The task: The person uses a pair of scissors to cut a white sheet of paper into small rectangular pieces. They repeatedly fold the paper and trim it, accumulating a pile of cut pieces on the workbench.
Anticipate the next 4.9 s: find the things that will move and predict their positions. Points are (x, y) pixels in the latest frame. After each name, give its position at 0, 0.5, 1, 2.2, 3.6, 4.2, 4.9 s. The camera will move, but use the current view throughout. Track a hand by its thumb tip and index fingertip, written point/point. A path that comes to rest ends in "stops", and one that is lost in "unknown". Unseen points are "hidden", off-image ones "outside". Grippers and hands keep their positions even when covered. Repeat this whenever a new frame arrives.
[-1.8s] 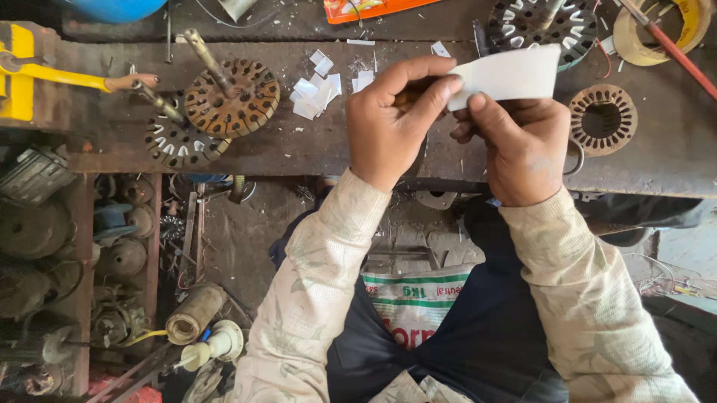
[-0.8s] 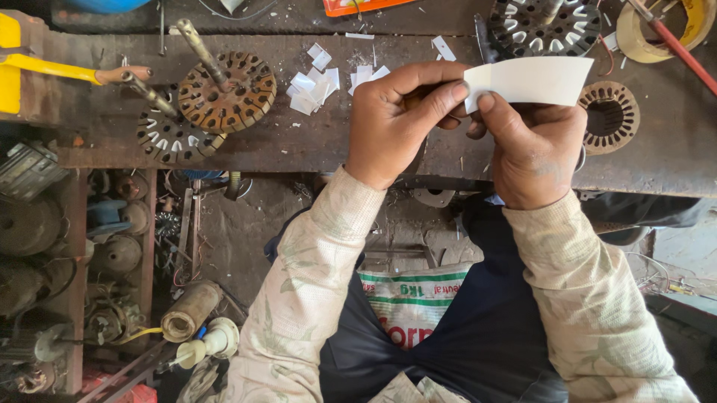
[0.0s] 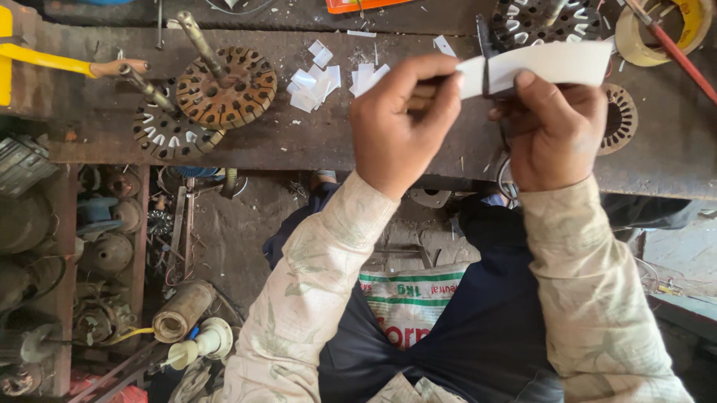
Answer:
white paper strip: (536, 66) (524, 81) (525, 82) (521, 91) (524, 86) (478, 36) (467, 21)
large metal scissors: (496, 103) (496, 103) (496, 103) (496, 103) (496, 103) (496, 103) (540, 163)
left hand: (458, 80)/(453, 64) (466, 85)/(460, 75) (466, 85)/(463, 62) (463, 89)/(458, 72) (466, 89)/(465, 75) (425, 62)/(424, 45) (417, 49)/(412, 35)
right hand: (529, 76)/(525, 65) (495, 93)/(494, 85) (491, 96)/(497, 80) (481, 102)/(497, 83) (485, 97)/(492, 84) (509, 164)/(538, 136) (542, 227)/(515, 173)

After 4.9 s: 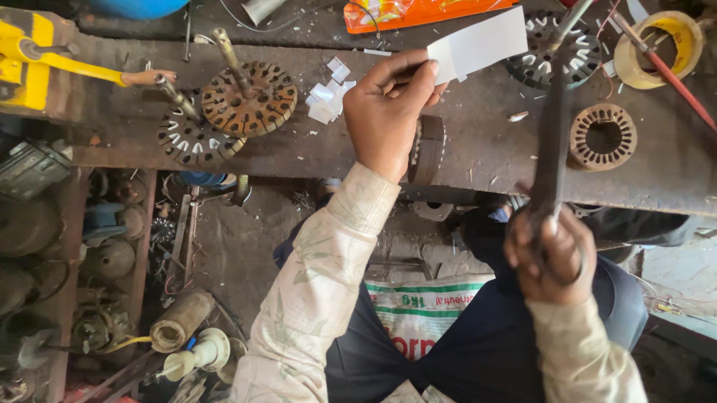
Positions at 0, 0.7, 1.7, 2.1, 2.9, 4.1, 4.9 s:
white paper strip: (478, 45) (534, 79) (485, 78) (466, 78) (466, 78) (516, 107) (512, 122)
large metal scissors: (549, 174) (500, 180) (491, 176) (515, 155) (517, 125) hidden hidden
small white paper piece: hidden hidden (483, 89) (376, 89) hidden hidden hidden
left hand: (433, 68)/(429, 55) (475, 98)/(471, 82) (471, 94)/(468, 81) (372, 93)/(378, 77) (408, 79)/(407, 70) (480, 113)/(477, 94) (470, 131)/(470, 104)
right hand: (551, 235)/(522, 185) (492, 251)/(480, 187) (475, 241)/(475, 191) (489, 209)/(506, 172) (511, 141)/(516, 116) (504, 120)/(507, 101) (497, 139)/(508, 125)

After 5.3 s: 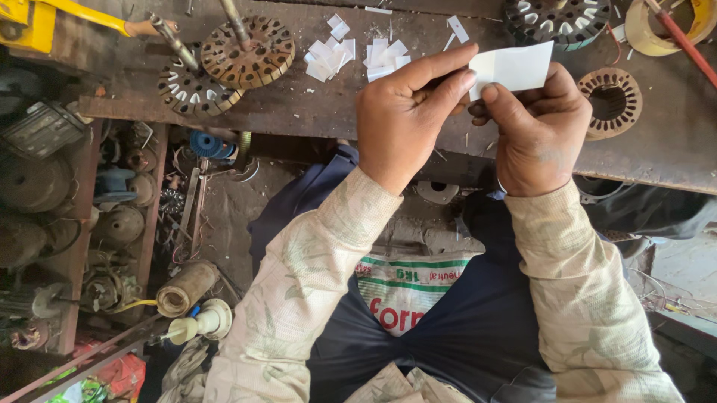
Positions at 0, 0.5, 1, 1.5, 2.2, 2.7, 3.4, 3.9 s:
white paper strip: (511, 68) (522, 73) (487, 49) (469, 24) (505, 39) (515, 52) (516, 54) (480, 81)
large metal scissors: hidden hidden (524, 112) (509, 129) (492, 138) (501, 137) (502, 128) (500, 120)
left hand: (469, 78)/(469, 48) (479, 83)/(477, 69) (451, 57)/(452, 45) (438, 36)/(435, 23) (466, 51)/(467, 37) (476, 61)/(476, 49) (477, 60)/(477, 51) (374, 46)/(370, 24)
right hand: (492, 91)/(508, 71) (499, 92)/(516, 79) (513, 138)/(550, 110) (505, 182)/(538, 141) (521, 211)/(480, 150) (496, 210)/(482, 145) (482, 205)/(483, 150) (477, 176)/(511, 132)

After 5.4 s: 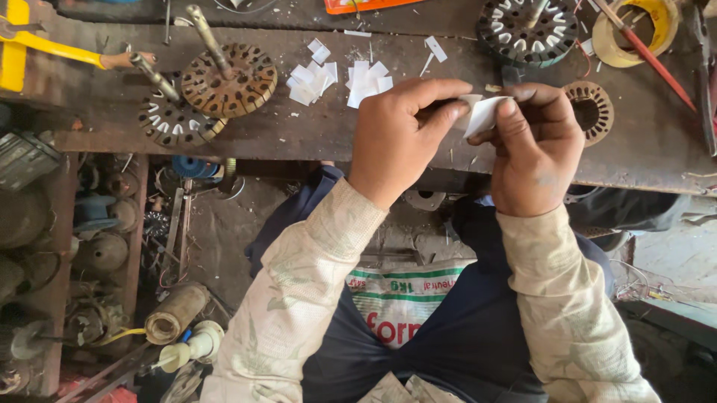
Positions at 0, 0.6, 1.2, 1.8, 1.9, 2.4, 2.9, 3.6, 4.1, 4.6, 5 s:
white paper strip: (484, 114) (491, 122) (495, 109) (494, 112) (492, 112) (502, 114) (498, 119) (497, 109) stops
left hand: (462, 108)/(463, 88) (479, 122)/(470, 109) (476, 109)/(477, 89) (478, 110)/(474, 92) (474, 112)/(467, 97) (478, 144)/(462, 141) (476, 129)/(479, 116) (471, 116)/(476, 105) stops
right hand: (511, 104)/(512, 98) (512, 118)/(518, 99) (496, 122)/(499, 113) (493, 126)/(498, 114) (492, 126)/(496, 114) (519, 117)/(527, 96) (488, 133)/(518, 88) (496, 123)/(506, 104) stops

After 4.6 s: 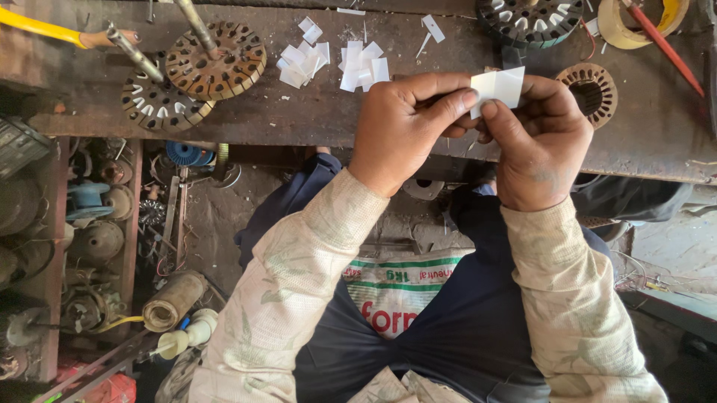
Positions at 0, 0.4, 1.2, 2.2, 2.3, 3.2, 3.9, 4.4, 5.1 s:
white paper strip: (497, 90) (495, 90) (480, 97) (505, 73) (505, 74) (505, 105) (511, 96) stops
left hand: (469, 95)/(474, 81) (472, 96)/(474, 82) (478, 95)/(467, 81) (475, 88)/(471, 66) (475, 90)/(472, 66) (489, 119)/(489, 92) (482, 103)/(483, 64) (481, 95)/(484, 75) (478, 103)/(480, 71)
right hand: (490, 106)/(509, 85) (489, 106)/(506, 87) (480, 117)/(491, 95) (507, 101)/(514, 88) (507, 101)/(515, 89) (525, 88)/(518, 103) (506, 108)/(508, 107) stops

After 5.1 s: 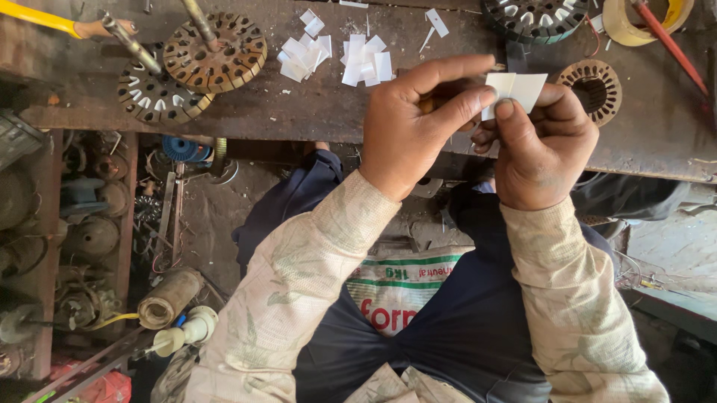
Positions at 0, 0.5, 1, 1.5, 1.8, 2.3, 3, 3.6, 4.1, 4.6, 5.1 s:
white paper strip: (514, 93) (503, 82) (433, 15) outside (439, 7) (500, 66) (500, 68) (521, 68) (521, 68) (521, 68) hidden
large metal scissors: (518, 58) (520, 92) (522, 115) (562, 151) (492, 158) (496, 146) (493, 142) (512, 129) (474, 135) (473, 77) outside
small white paper piece: hidden hidden hidden hidden hidden hidden hidden (367, 56) (325, 58) (380, 34) hidden
left hand: (483, 98)/(485, 67) (476, 85)/(477, 69) (410, 27)/(405, 9) outside (414, 19)/outside (476, 70)/(473, 51) (472, 72)/(472, 55) (359, 54)/(359, 42) (327, 49)/(324, 41) (381, 28)/(376, 20) (395, 38)/(386, 16)
right hand: (507, 102)/(513, 102) (529, 101)/(515, 88) (515, 171)/(550, 118) (544, 209)/(549, 155) (516, 240)/(470, 166) (477, 228)/(471, 155) (464, 222)/(469, 162) (477, 174)/(518, 130) (462, 175)/(506, 146) (498, 113)/(493, 85) (443, 30)/(446, 14)

